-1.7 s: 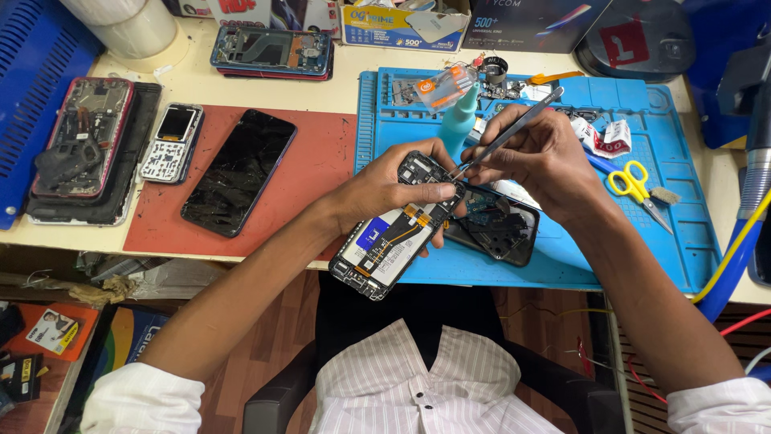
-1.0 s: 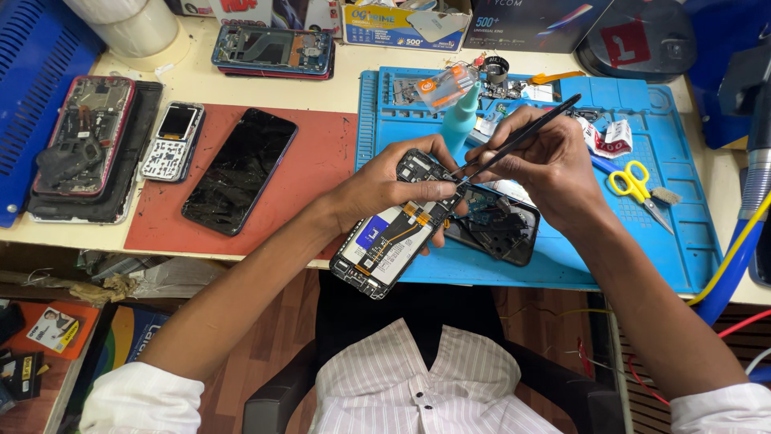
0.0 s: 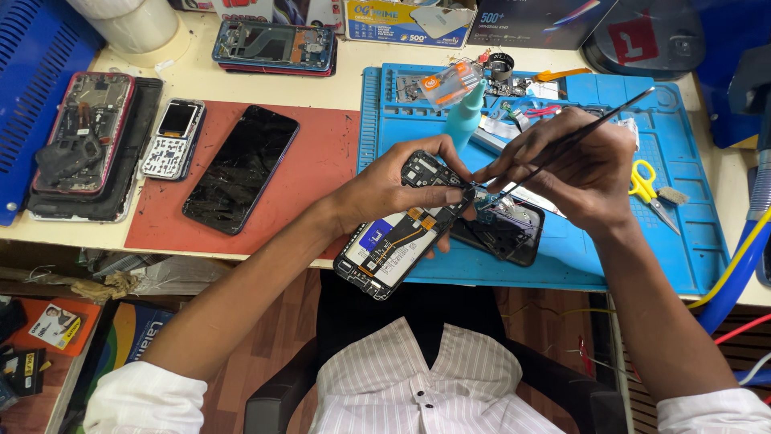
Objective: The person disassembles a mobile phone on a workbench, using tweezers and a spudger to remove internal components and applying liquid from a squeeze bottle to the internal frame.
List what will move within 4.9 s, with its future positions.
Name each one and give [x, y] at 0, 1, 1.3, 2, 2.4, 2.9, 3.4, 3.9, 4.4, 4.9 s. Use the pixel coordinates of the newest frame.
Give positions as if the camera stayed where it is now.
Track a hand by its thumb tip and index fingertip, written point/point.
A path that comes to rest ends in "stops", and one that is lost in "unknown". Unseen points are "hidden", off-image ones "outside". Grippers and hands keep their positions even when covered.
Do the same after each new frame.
black metal tweezers: [570, 146] [566, 162] [564, 163] [561, 111] [518, 150] [518, 148] [561, 140] [580, 155] [563, 167] [553, 167]
left hand: [459, 196]/[461, 180] [460, 196]/[460, 182] [456, 193]/[461, 181] [450, 184]/[459, 169] [451, 188]/[449, 169] [447, 173]/[448, 168] [441, 168]/[439, 165] [447, 189]/[437, 176] [457, 190]/[443, 178] [446, 185]/[434, 174]
right hand: [516, 171]/[527, 159] [512, 189]/[520, 174] [506, 186]/[515, 172] [514, 147]/[515, 128] [463, 179]/[467, 168] [462, 180]/[467, 173] [508, 141]/[520, 109] [510, 158]/[538, 149] [491, 174]/[514, 167] [481, 172]/[502, 165]

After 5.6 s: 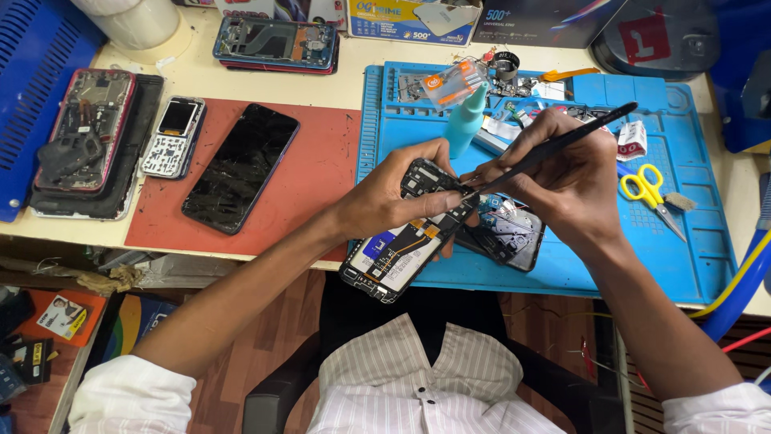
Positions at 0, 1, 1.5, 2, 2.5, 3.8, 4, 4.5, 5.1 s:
opened smartphone with exposed battery: [406, 231] [409, 233] [408, 233] [411, 235] [409, 234] [410, 235] [411, 236] [409, 221] [392, 219]
black metal tweezers: [552, 149] [557, 166] [569, 165] [563, 169] [563, 169] [573, 131] [548, 144] [498, 165] hidden
tiny black phone component: hidden hidden hidden hidden hidden [475, 198] [475, 195] [462, 162] [447, 160]
left hand: [455, 204]/[444, 184] [460, 222]/[451, 200] [464, 216]/[448, 196] [463, 222]/[449, 197] [465, 219]/[466, 182] [463, 207]/[454, 200] [466, 200]/[460, 192] [456, 169]/[448, 160] [445, 163]/[439, 154]
right hand: [500, 170]/[519, 161] [505, 189]/[527, 179] [510, 190]/[528, 178] [513, 189]/[535, 182] [514, 188]/[532, 178] [527, 159]/[540, 126] [547, 185]/[518, 144] [514, 163]/[511, 145] [463, 193]/[462, 183]

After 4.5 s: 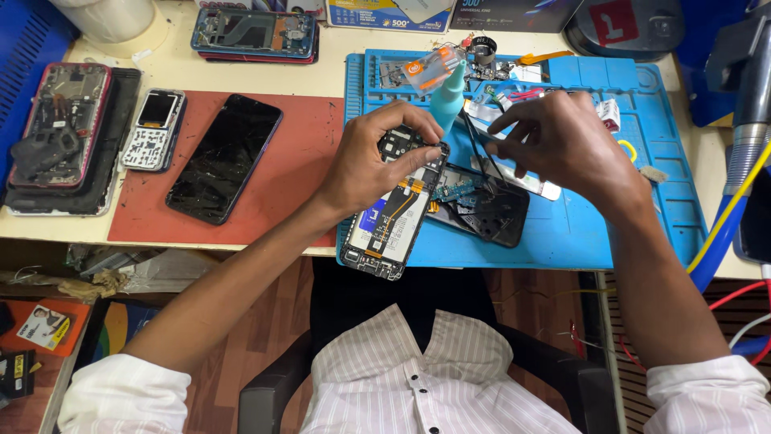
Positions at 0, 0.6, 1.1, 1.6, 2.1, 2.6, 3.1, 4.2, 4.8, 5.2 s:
opened smartphone with exposed battery: [393, 205] [373, 203] stops
right hand: [495, 148]/[491, 131] [446, 179]/[445, 170] [445, 159]/[438, 146] [446, 158]/[443, 149] [454, 155]/[454, 141] [450, 156]/[451, 136] [452, 157]/[451, 135] [453, 153]/[453, 131] [451, 155]/[449, 140] [456, 156]/[449, 140]

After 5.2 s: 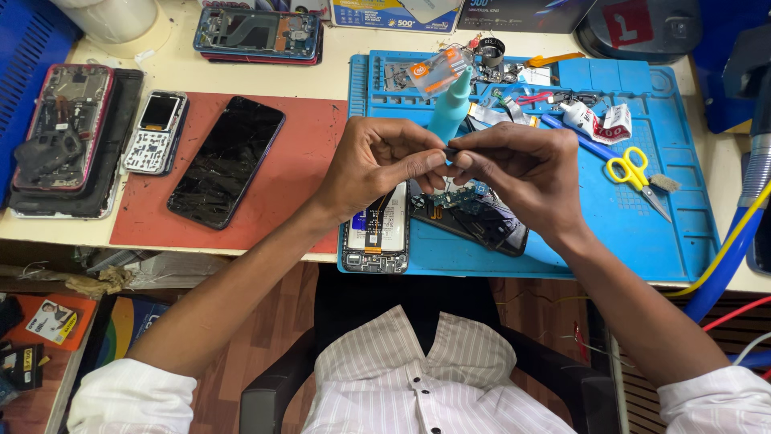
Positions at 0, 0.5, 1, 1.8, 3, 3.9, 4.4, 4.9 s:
opened smartphone with exposed battery: [377, 207] [377, 207] [377, 207] [377, 207] [376, 207] [381, 195] [412, 210] [427, 197]
teal squeeze bottle: [452, 105] [452, 105] [452, 105] [452, 105] [452, 105] [452, 105] [464, 97] [513, 76]
left hand: [437, 158]/[443, 154] [438, 165]/[444, 165] [427, 147]/[422, 159] [386, 94]/[403, 118] [378, 150]/[372, 133] [409, 160]/[419, 151] [448, 225]/[476, 143] [460, 188]/[480, 122]
right hand: [464, 159]/[457, 143] [459, 162]/[456, 154] [449, 163]/[454, 146] [442, 175]/[435, 161] [401, 287]/[408, 236] [487, 128]/[517, 118] [450, 131]/[457, 94] [503, 113]/[511, 53]

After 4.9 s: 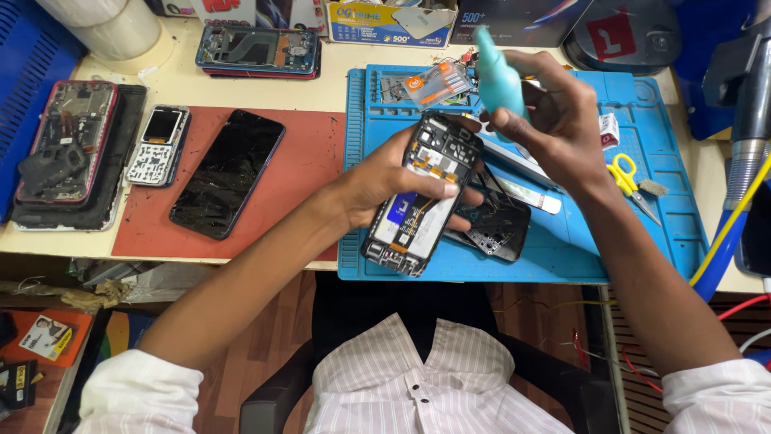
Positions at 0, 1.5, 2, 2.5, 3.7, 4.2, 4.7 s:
opened smartphone with exposed battery: [422, 197] [410, 196] [407, 195] [379, 172] [386, 171] [394, 196] [399, 216]
black metal tweezers: [477, 172] [477, 172] [477, 172] [477, 172] hidden hidden [533, 100]
teal squeeze bottle: [499, 84] [457, 124] [477, 99] [490, 96] [451, 101] [441, 113] [441, 113]
left hand: [452, 189]/[470, 128] [442, 181]/[456, 129] [435, 165]/[457, 133] [391, 116]/[428, 106] [392, 123]/[426, 97] [411, 163]/[461, 136] [425, 204]/[469, 169]
right hand: [491, 119]/[497, 65] [474, 138]/[459, 111] [485, 125]/[493, 84] [475, 122]/[486, 76] [439, 136]/[446, 96] [473, 163]/[479, 144] [538, 89]/[534, 94]

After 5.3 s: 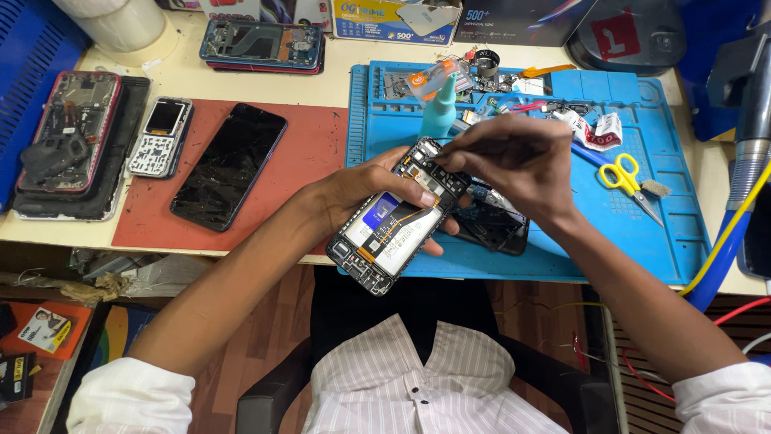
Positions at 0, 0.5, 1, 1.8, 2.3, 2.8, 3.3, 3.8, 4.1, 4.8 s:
opened smartphone with exposed battery: [399, 216] [395, 218] [390, 219] [385, 223] [383, 224] [383, 228] [383, 228] [388, 237] stops
black metal tweezers: [513, 137] [495, 169] [492, 196] [493, 197] [493, 197] [496, 195] [494, 194] [490, 185] [510, 183] [499, 187]
left hand: [428, 199]/[457, 161] [430, 200]/[457, 167] [428, 200]/[454, 176] [420, 203]/[455, 193] [416, 203]/[459, 189] [420, 209]/[461, 198] [422, 215]/[455, 201] [424, 223]/[476, 194] [421, 215]/[460, 191] [425, 215]/[461, 204]
right hand: [455, 157]/[456, 142] [447, 174]/[444, 155] [449, 194]/[438, 178] [460, 201]/[440, 183] [453, 202]/[439, 187] [452, 195]/[448, 192] [450, 185]/[446, 193] [446, 185]/[450, 175] [463, 183]/[480, 153] [451, 186]/[454, 186]

